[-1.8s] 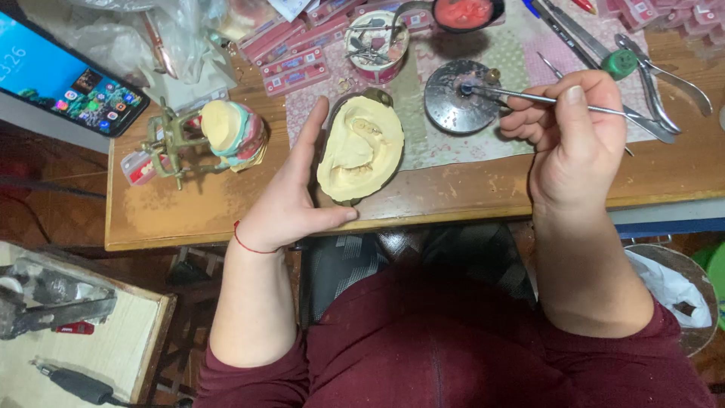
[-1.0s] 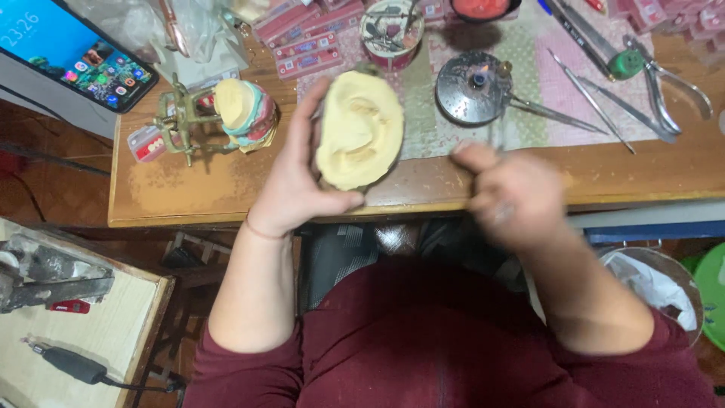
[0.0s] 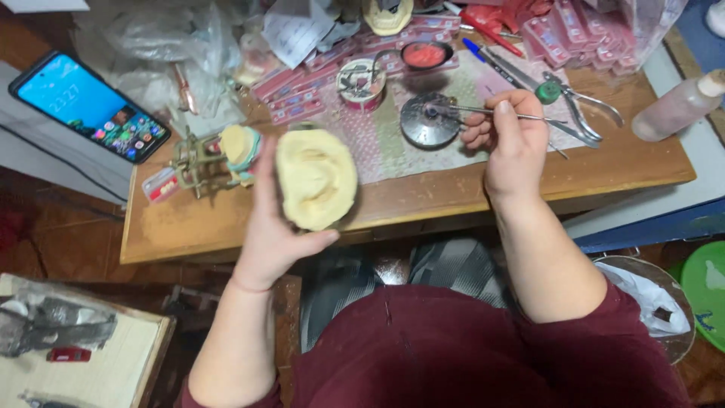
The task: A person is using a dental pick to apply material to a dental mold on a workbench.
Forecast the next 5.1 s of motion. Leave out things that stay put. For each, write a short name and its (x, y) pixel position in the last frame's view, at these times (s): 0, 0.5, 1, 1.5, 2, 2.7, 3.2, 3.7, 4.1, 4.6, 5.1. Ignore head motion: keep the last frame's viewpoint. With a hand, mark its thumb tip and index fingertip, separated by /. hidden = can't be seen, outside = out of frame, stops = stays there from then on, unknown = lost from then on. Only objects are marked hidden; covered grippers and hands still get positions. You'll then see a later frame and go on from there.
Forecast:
yellow plaster dental mold in metal flask: (316, 179) (373, 145) (384, 138) (379, 140) (380, 142) (378, 144) (377, 140) stops
left hand: (334, 235)/(271, 137) (369, 198)/(358, 99) (368, 196)/(393, 95) (357, 190)/(385, 91) (356, 195)/(384, 90) (349, 187)/(384, 95) stops
right hand: (505, 101)/(495, 104) (507, 112)/(497, 112) (517, 112)/(505, 111) (525, 108)/(512, 110) (525, 108)/(512, 109) (527, 105)/(509, 110) (533, 102)/(510, 108) (539, 102)/(509, 113) stops

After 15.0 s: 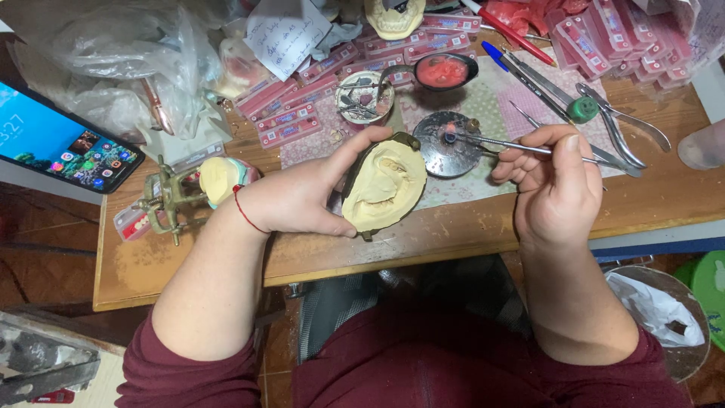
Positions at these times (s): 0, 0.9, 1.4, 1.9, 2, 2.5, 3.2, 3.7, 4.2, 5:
double-ended metal dental pick: (537, 150) (537, 149) (537, 149) (530, 196) (497, 229) (468, 237) (442, 245) (438, 196) (449, 208) (429, 208)
left hand: (353, 235)/(389, 128) (354, 234)/(390, 127) (354, 234)/(390, 128) (351, 235)/(385, 128) (352, 235)/(386, 127) (348, 236)/(380, 127) (355, 241)/(372, 121) stops
right hand: (580, 136)/(534, 145) (579, 135)/(534, 145) (579, 135)/(535, 144) (526, 179)/(528, 185) (525, 233)/(498, 221) (484, 243)/(470, 231) (438, 238)/(435, 239) (417, 182)/(425, 200) (434, 193)/(418, 202) (410, 208)/(403, 204)

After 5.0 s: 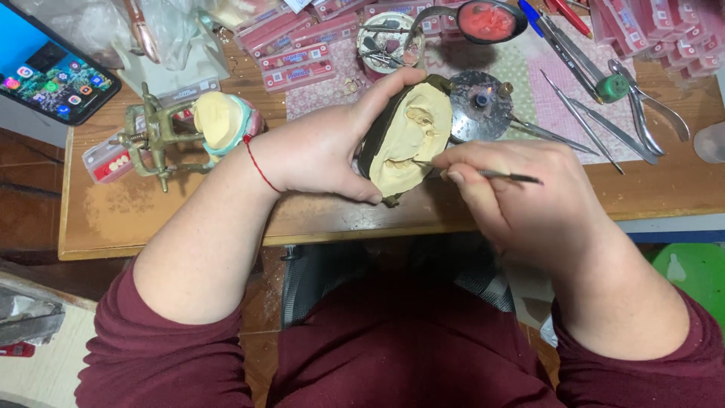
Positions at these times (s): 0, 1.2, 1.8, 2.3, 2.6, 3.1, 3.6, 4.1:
double-ended metal dental pick: (476, 171) (506, 174) (505, 144) (507, 157) (500, 153) (526, 174) (478, 213) (508, 186)
left hand: (375, 199)/(420, 68) (372, 196)/(428, 73) (373, 198)/(431, 77) (372, 197)/(434, 79) (372, 197)/(433, 80) (373, 199)/(427, 72) stops
right hand: (454, 170)/(446, 165) (513, 165)/(492, 164) (501, 132)/(482, 141) (511, 146)/(480, 153) (516, 143)/(483, 147) (528, 165)/(496, 171) (469, 205)/(456, 194) (509, 177)/(485, 172)

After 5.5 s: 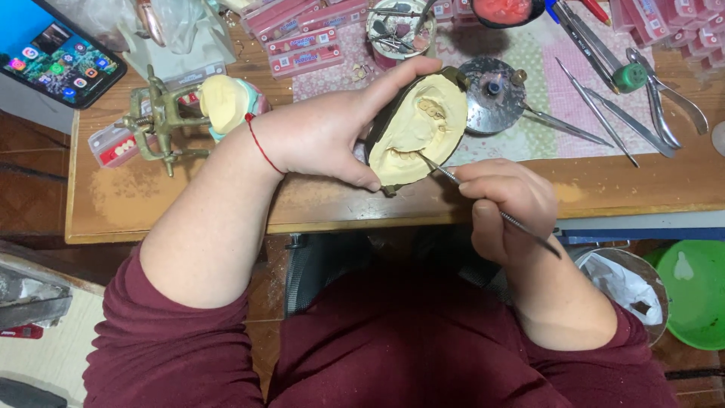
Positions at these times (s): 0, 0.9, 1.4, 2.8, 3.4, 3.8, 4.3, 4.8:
double-ended metal dental pick: (487, 203) (514, 130) (533, 186) (522, 182) (506, 183) (531, 186) (599, 104) (589, 103)
left hand: (377, 191)/(437, 57) (378, 189)/(443, 63) (377, 189)/(444, 63) (377, 189)/(441, 62) (374, 190)/(439, 62) (375, 190)/(439, 63) (382, 184)/(437, 57) (388, 177)/(423, 29)
right hand: (477, 193)/(471, 186) (523, 107)/(500, 126) (533, 178)/(514, 177) (527, 176)/(508, 171) (504, 178)/(487, 175) (538, 183)/(516, 184) (611, 84)/(575, 89) (629, 87)/(579, 94)

